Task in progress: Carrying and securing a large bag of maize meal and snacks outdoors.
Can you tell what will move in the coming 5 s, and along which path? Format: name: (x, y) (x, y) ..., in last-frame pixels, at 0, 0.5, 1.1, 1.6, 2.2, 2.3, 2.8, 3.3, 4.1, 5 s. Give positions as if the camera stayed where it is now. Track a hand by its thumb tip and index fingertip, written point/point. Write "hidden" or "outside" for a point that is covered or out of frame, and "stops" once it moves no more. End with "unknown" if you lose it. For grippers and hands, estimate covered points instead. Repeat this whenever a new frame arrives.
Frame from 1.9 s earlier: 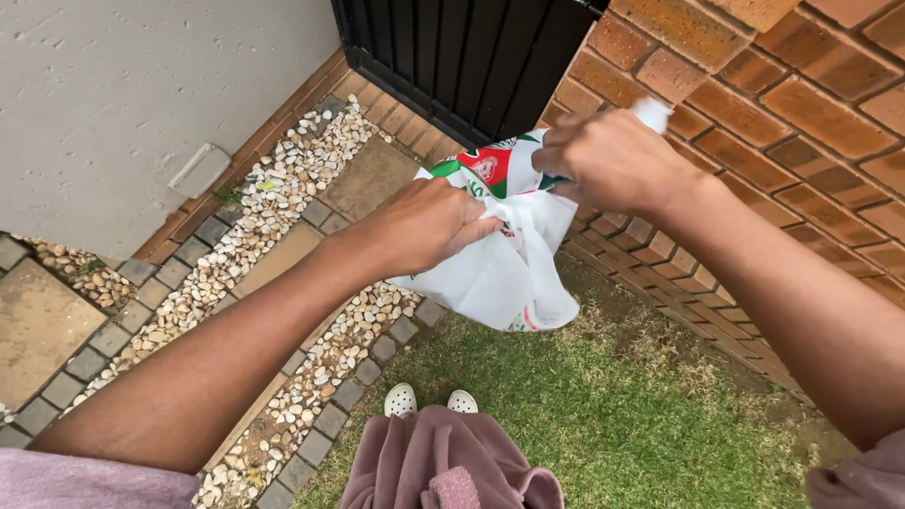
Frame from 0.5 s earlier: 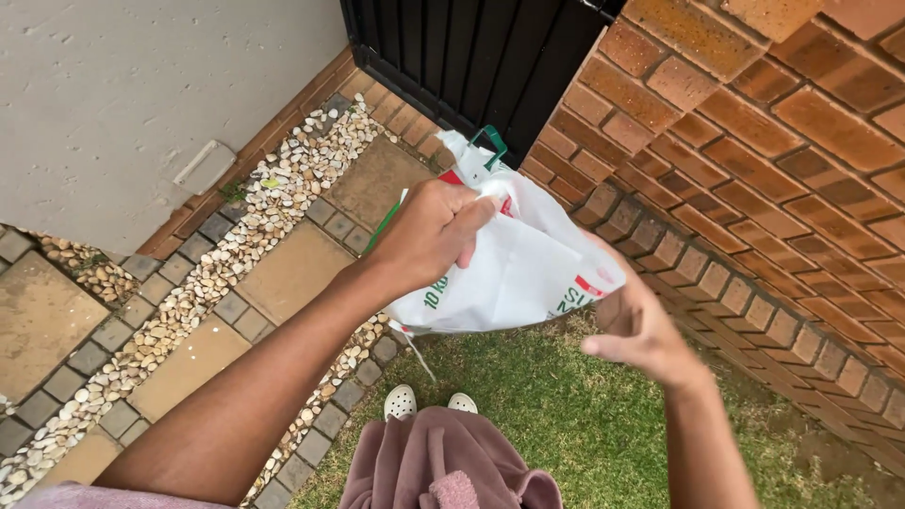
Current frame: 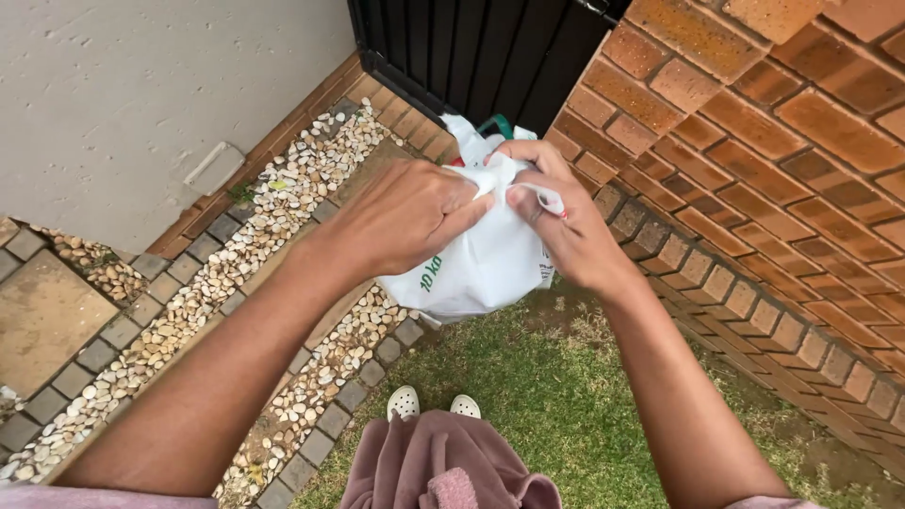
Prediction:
white maize meal bag with green and red print: (478, 247) (470, 286) (463, 247) (453, 269) (461, 250) (466, 245) (462, 251) (446, 230) (464, 260) (465, 254)
left hand: (488, 200)/(455, 226) (482, 209)/(455, 237) (482, 204)/(461, 226) (474, 231)/(457, 242) (477, 224)/(480, 223) (471, 218)/(471, 219) (468, 211)/(462, 221) (474, 227)/(474, 228) (468, 245)/(467, 242) (467, 233)/(466, 236)
right hand: (509, 197)/(500, 216) (516, 168)/(532, 183) (489, 189)/(484, 170) (487, 221)/(477, 200) (500, 209)/(505, 206) (500, 226)/(506, 212) (494, 214)/(489, 196) (490, 222)/(489, 193) (481, 248)/(476, 230) (483, 233)/(485, 232)

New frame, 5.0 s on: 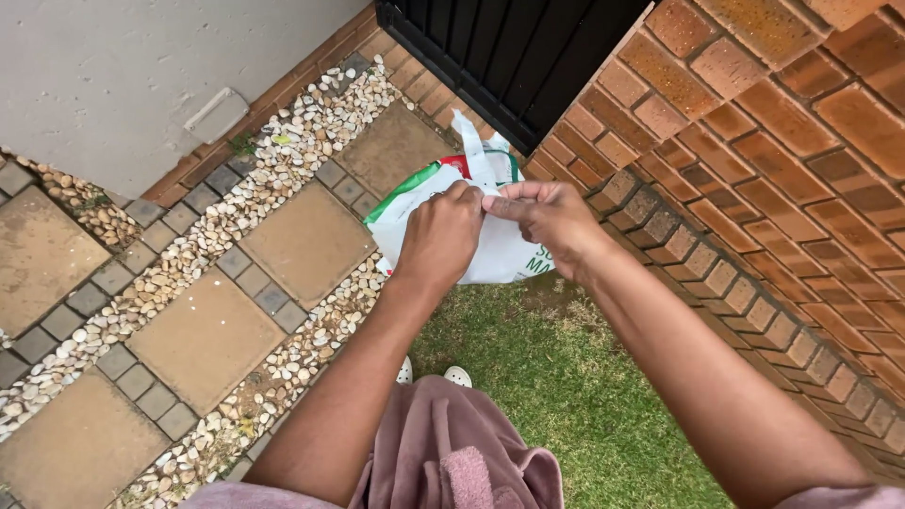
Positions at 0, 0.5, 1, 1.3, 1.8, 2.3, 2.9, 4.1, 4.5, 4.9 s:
white maize meal bag with green and red print: (470, 226) (490, 246) (482, 231) (455, 210) (466, 228) (466, 203) (463, 256) (435, 258) (435, 269) (441, 267)
left hand: (474, 204)/(472, 207) (495, 211)/(477, 233) (485, 218)/(473, 234) (476, 233)/(466, 242) (466, 238)/(474, 231) (478, 232)/(485, 226) (476, 249)/(479, 247) (488, 257)/(462, 241) (495, 257)/(481, 269) (473, 253)/(459, 269)
right hand: (491, 205)/(493, 204) (498, 217)/(517, 220) (520, 227)/(528, 222) (519, 221)/(525, 202) (526, 201)/(524, 198) (494, 211)/(478, 197) (489, 246)/(473, 208) (504, 249)/(484, 209) (495, 254)/(488, 215) (486, 241)/(468, 222)

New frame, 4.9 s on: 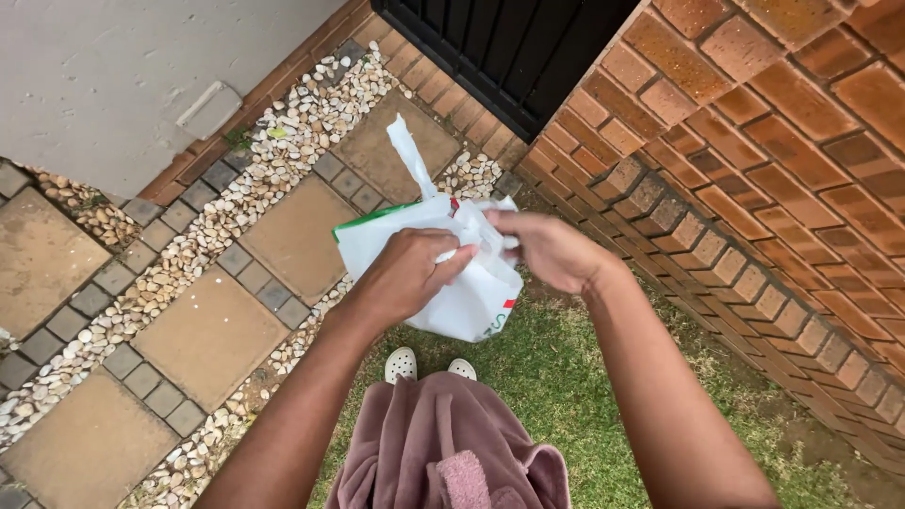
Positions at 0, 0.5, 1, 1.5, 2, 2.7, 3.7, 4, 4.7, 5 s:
white maize meal bag with green and red print: (438, 266) (466, 270) (449, 263) (458, 269) (470, 278) (443, 214) (453, 186) (478, 160) (456, 283) (420, 285)
left hand: (472, 252)/(458, 267) (489, 274)/(474, 278) (476, 250)/(472, 252) (484, 258)/(476, 277) (473, 266)/(479, 281) (485, 195)/(499, 200) (484, 186)/(483, 171) (502, 170)/(462, 103) (479, 215)/(510, 191) (454, 232)/(463, 215)
right hand: (484, 238)/(466, 216) (394, 248)/(412, 238) (484, 147)/(473, 166) (522, 145)/(526, 164) (547, 165)/(560, 165) (555, 97)/(523, 81) (524, 100)/(490, 142) (457, 185)/(456, 113) (512, 264)/(459, 180) (516, 267)/(477, 227)

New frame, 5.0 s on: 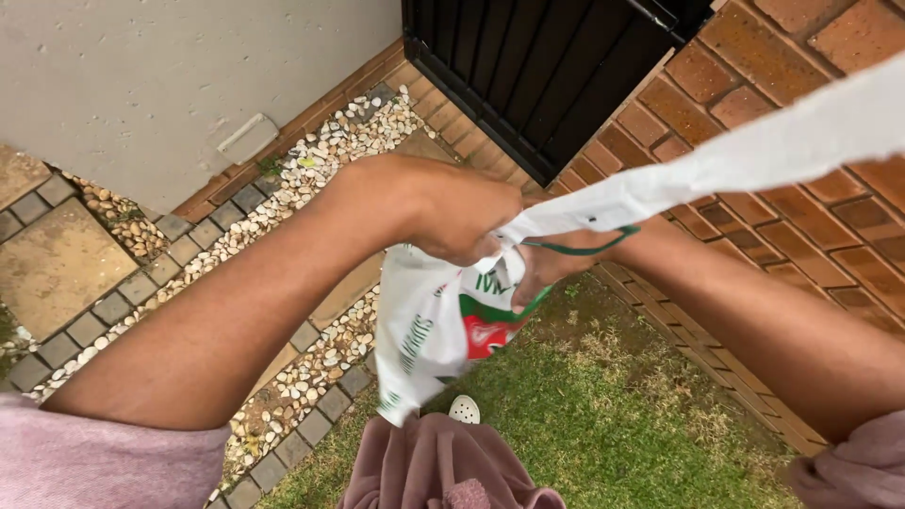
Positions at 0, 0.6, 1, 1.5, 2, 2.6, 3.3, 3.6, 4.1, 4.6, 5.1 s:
white maize meal bag with green and red print: (445, 311) (460, 300) (433, 287) (446, 254) (550, 254) (499, 257) (465, 211) (483, 238) (472, 219) (521, 168) (525, 209)
left hand: (479, 262)/(488, 248) (492, 217)/(487, 215) (499, 204)/(505, 202) (328, 135)/(346, 148) (517, 156)/(509, 148) (515, 96)/(507, 95) (560, 236)/(559, 247) (519, 218)/(497, 228) (487, 125)/(434, 103) (615, 71)/(531, 95) (618, 101)/(581, 82)
right hand: (535, 301)/(500, 262) (475, 228)/(450, 169) (442, 204)/(444, 128) (445, 201)/(481, 189) (401, 296)/(449, 261) (471, 160)/(500, 147) (533, 113)/(556, 121) (523, 148)/(541, 156) (547, 151)/(569, 170) (477, 261)/(509, 236) (478, 134)/(474, 114)

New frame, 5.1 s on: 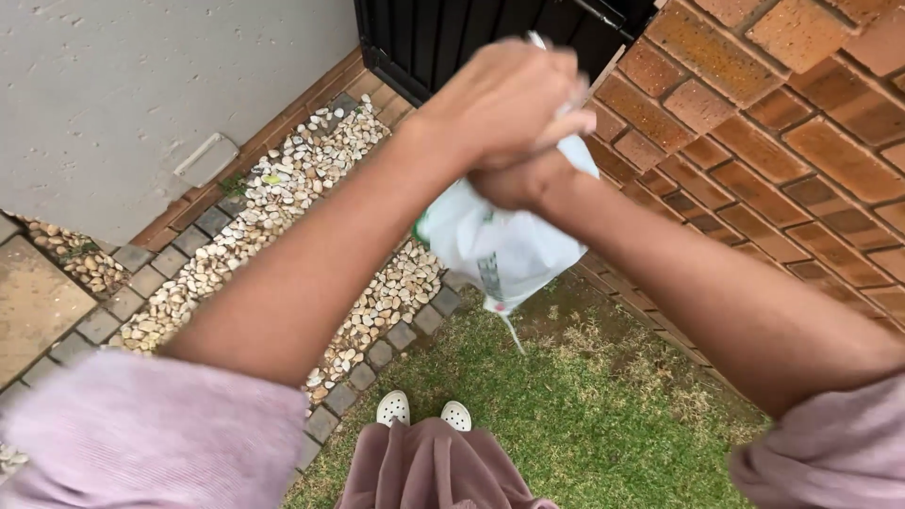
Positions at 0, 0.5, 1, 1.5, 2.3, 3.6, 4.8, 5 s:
white maize meal bag with green and red print: (509, 226) (447, 218) (446, 200) (446, 211) (458, 178) (506, 168) (460, 200) (448, 208)
left hand: (592, 122)/(555, 103) (584, 221)/(575, 205) (538, 201)/(544, 239) (525, 209)/(515, 235) (513, 180)/(509, 183) (525, 169)/(479, 131) (526, 208)/(513, 227) (506, 210)/(496, 227)
right hand: (458, 154)/(452, 133) (541, 132)/(555, 154) (543, 123)/(544, 153) (538, 130)/(543, 164) (557, 143)/(543, 170) (543, 135)/(541, 153) (570, 123)/(551, 148) (548, 119)/(537, 150)

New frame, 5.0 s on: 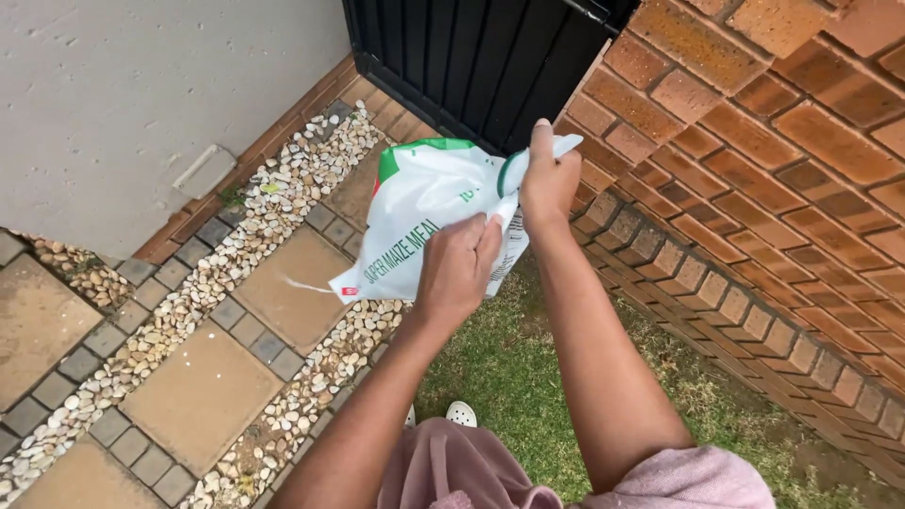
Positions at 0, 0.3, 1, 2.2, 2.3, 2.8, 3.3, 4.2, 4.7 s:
white maize meal bag with green and red print: (438, 219) (455, 226) (422, 217) (494, 158) (489, 159) (482, 202) (482, 210) (456, 195) (452, 205)
left hand: (500, 223)/(490, 240) (504, 164)/(529, 171) (527, 219)/(515, 238) (506, 186)/(489, 176) (503, 175)/(486, 167) (500, 188)/(486, 158) (506, 188)/(512, 173) (480, 136)/(475, 140) (480, 157)/(471, 152)
right hand: (542, 123)/(530, 155) (526, 114)/(529, 141) (548, 147)/(536, 156) (570, 161)/(538, 170) (563, 156)/(533, 163) (553, 132)/(520, 154) (548, 126)/(525, 146) (483, 170)/(506, 160) (482, 174)/(498, 174)

